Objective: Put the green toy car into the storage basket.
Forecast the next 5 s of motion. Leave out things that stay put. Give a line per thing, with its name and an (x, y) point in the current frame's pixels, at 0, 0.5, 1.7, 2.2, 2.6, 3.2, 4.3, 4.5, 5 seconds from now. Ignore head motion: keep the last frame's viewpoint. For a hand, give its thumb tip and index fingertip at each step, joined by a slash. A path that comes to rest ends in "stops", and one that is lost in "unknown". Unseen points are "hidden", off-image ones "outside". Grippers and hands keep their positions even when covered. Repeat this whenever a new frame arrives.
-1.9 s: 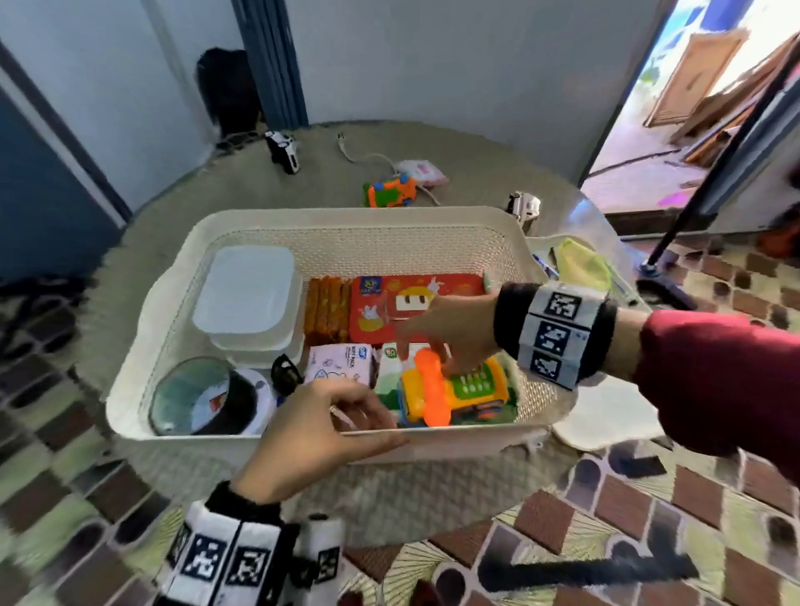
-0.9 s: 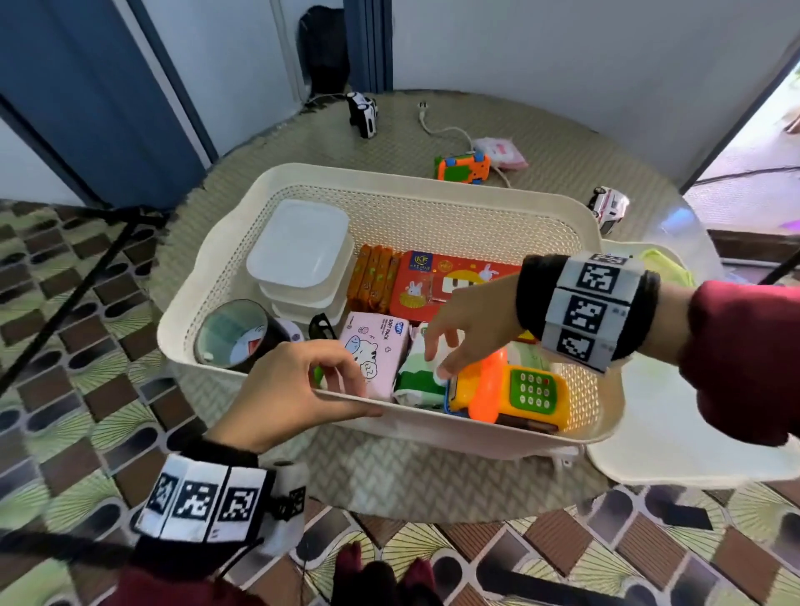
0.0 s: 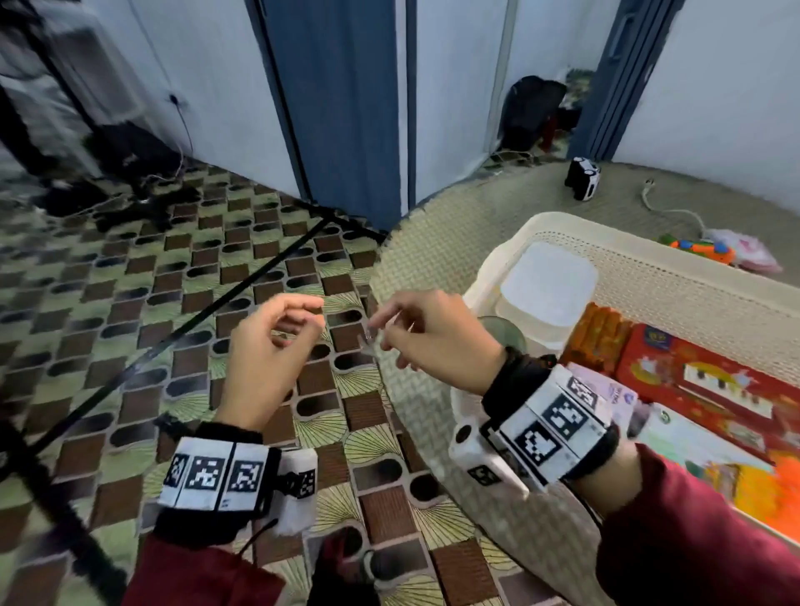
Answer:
green toy phone car: (700, 249) (700, 249) (700, 249) (700, 249) (700, 249) (700, 249) (685, 260) (667, 251) (616, 187)
blue toy phone handset: hidden (570, 266) (570, 266) (570, 266) (570, 266) (574, 266) (616, 278) (613, 274) (588, 223)
left hand: (316, 318)/(322, 306) (223, 281)/(228, 271) (377, 188)/(384, 186) (429, 183)/(433, 181) (470, 192)/(478, 190) (548, 200)/(552, 202) (678, 250)/(661, 256) (663, 241)/(659, 242) (600, 186)/(622, 169)
right hand: (387, 327)/(368, 329) (318, 302)/(304, 300) (418, 246)/(410, 239) (432, 243)/(432, 235) (473, 249)/(474, 237) (562, 260)/(581, 267) (606, 276)/(626, 272) (605, 272)/(615, 262) (581, 223)/(594, 211)

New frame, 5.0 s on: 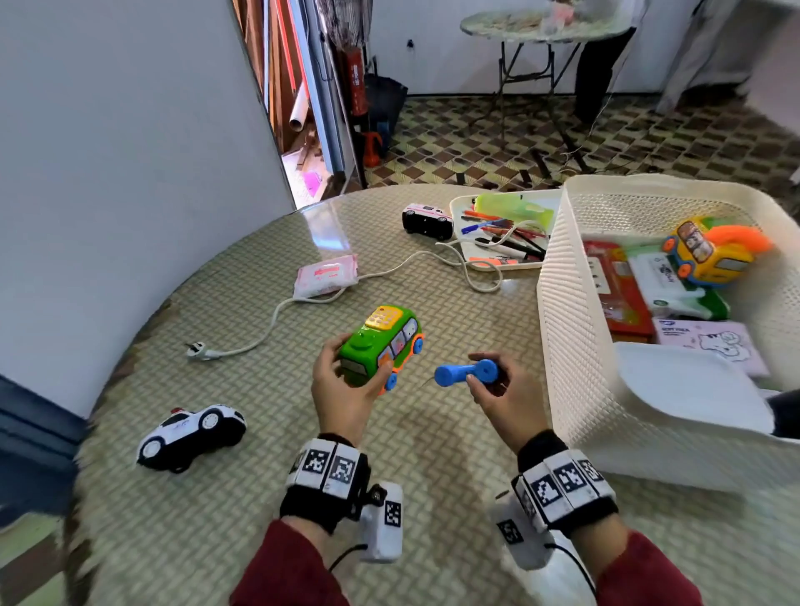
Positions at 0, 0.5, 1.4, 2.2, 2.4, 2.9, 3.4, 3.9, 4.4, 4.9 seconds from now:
green toy phone car: (381, 346) (420, 415) (492, 475) (481, 472) (495, 486) (509, 500) (678, 585) outside outside outside
blue toy phone handset: (466, 372) (497, 392) (534, 415) (528, 420) (547, 433) (553, 448) (717, 516) outside outside outside
left hand: (394, 363)/(358, 337) (452, 437)/(401, 373) (547, 501)/(495, 422) (542, 523)/(470, 403) (556, 537)/(477, 405) (560, 560)/(494, 427) (691, 571)/(604, 455) (752, 504)/(769, 490) outside outside
right hand: (468, 381)/(469, 362) (496, 393)/(505, 377) (547, 403)/(544, 378) (565, 436)/(527, 371) (587, 462)/(516, 367) (587, 474)/(520, 387) (711, 602)/(667, 439) outside outside outside

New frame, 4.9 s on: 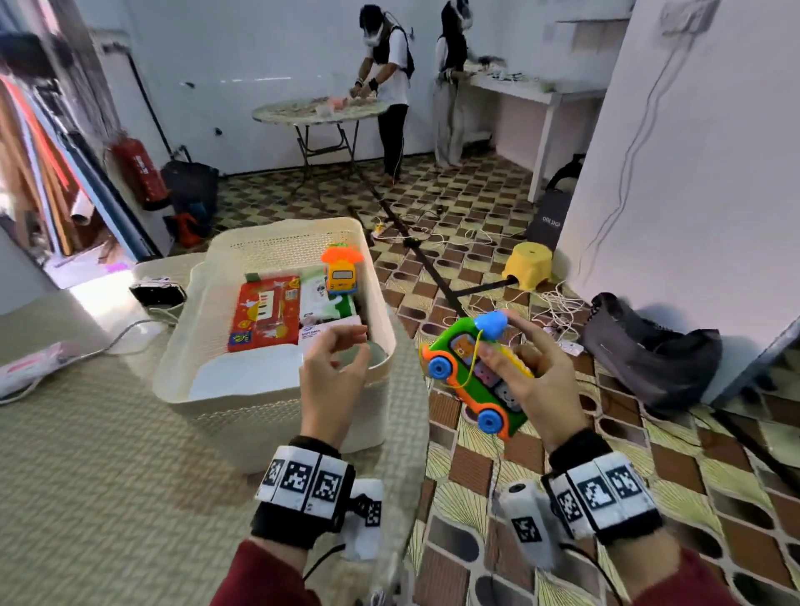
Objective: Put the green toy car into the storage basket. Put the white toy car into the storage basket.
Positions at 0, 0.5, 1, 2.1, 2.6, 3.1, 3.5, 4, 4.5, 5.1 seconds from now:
green toy phone car: (479, 375) (461, 287) (389, 227) (357, 270) (358, 265) (359, 271) (362, 267) (362, 267) hidden hidden
blue toy phone handset: (491, 325) (456, 250) (372, 203) (343, 288) (353, 283) (355, 287) (354, 281) (354, 281) hidden hidden
left hand: (364, 347)/(366, 330) (403, 311)/(382, 305) (404, 310)/(392, 302) (332, 381)/(286, 377) (332, 386)/(285, 383) (334, 386)/(285, 382) (323, 369)/(290, 368) (410, 479)/(391, 476) outside outside
right hand: (480, 355)/(497, 313) (455, 270)/(458, 234) (379, 223)/(365, 191) (350, 295)/(317, 312) (357, 294)/(329, 319) (355, 287)/(333, 316) (338, 290)/(314, 312) (405, 376)/(405, 395) outside outside

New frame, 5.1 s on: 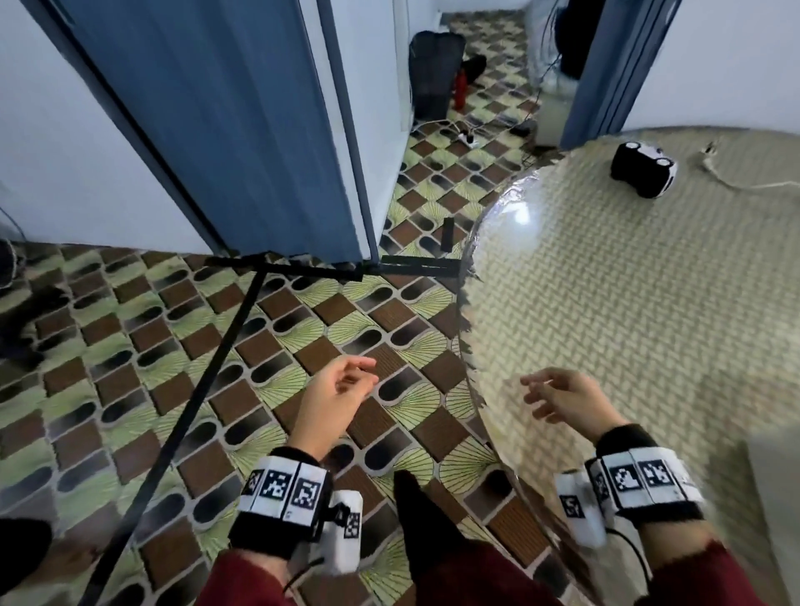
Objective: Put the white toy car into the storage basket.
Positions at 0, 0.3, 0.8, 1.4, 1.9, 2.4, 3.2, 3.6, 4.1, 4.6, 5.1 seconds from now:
white toy police car: (644, 169) (644, 169) (644, 169) (644, 169) (644, 169) (639, 165) (613, 181) (613, 200) (612, 300) (558, 470) (583, 555)
left hand: (372, 372)/(378, 359) (376, 283)/(384, 273) (405, 205)/(412, 200) (489, 160)/(496, 156) (556, 169)/(568, 159) (569, 184)/(603, 162) (575, 159)/(606, 157) (574, 191)/(606, 174) (611, 244)/(645, 238) (617, 340)/(661, 338) (754, 407)/outside
right hand: (535, 383)/(521, 383) (509, 319)/(498, 320) (484, 257)/(476, 252) (537, 226)/(528, 227) (600, 184)/(594, 188) (644, 147)/(666, 154) (612, 160)/(636, 168) (613, 178)/(644, 188) (612, 270)/(649, 286) (567, 437)/(595, 494) (601, 518)/(626, 605)

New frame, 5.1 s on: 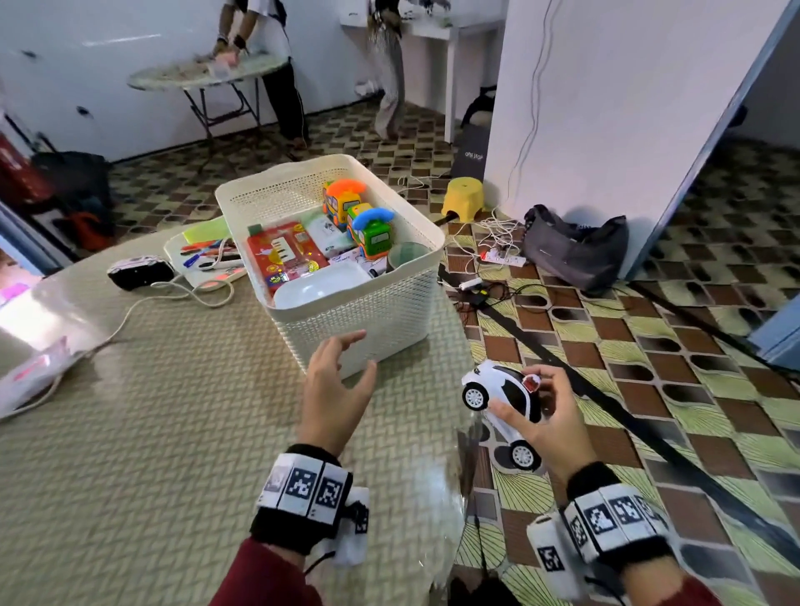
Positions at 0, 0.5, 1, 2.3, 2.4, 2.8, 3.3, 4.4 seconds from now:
white toy police car: (505, 410) (505, 274) (521, 197) (360, 118) (356, 115) (340, 100) (313, 146) (316, 206)
left hand: (372, 364)/(366, 334) (413, 253)/(407, 234) (460, 191)/(446, 185) (377, 162)/(372, 168) (379, 160)/(372, 167) (375, 167)/(372, 169) (371, 163)/(370, 169) (392, 215)/(404, 214)
right hand: (492, 406)/(520, 377) (496, 267)/(521, 242) (516, 198)/(528, 171) (360, 126)/(344, 105) (357, 124)/(339, 105) (341, 118)/(315, 101) (318, 171)/(290, 167) (316, 229)/(292, 240)

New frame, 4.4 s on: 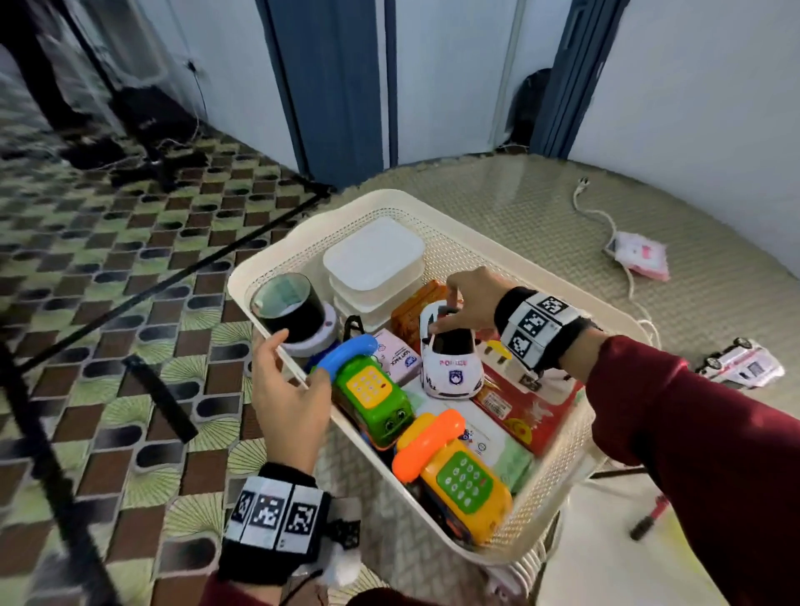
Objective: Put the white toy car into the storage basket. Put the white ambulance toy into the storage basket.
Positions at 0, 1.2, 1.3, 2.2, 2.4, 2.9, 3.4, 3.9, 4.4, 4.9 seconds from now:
white toy police car: (450, 356) (469, 373) (468, 375) (501, 433) (499, 432) (496, 425) stops
left hand: (314, 366)/(284, 329) (311, 369)/(262, 330) (311, 368)/(262, 328) (309, 369)/(263, 331) (309, 367)/(262, 330) (318, 357)/(293, 322) (406, 338)/(409, 315) (738, 598)/(784, 602) outside outside
right hand: (432, 331)/(453, 307) (454, 388)/(429, 338) (458, 398)/(416, 350) (524, 442)/(440, 383) (518, 449)/(436, 385) (449, 378)/(436, 351) (519, 319)/(501, 315) (777, 602)/(760, 596) outside outside

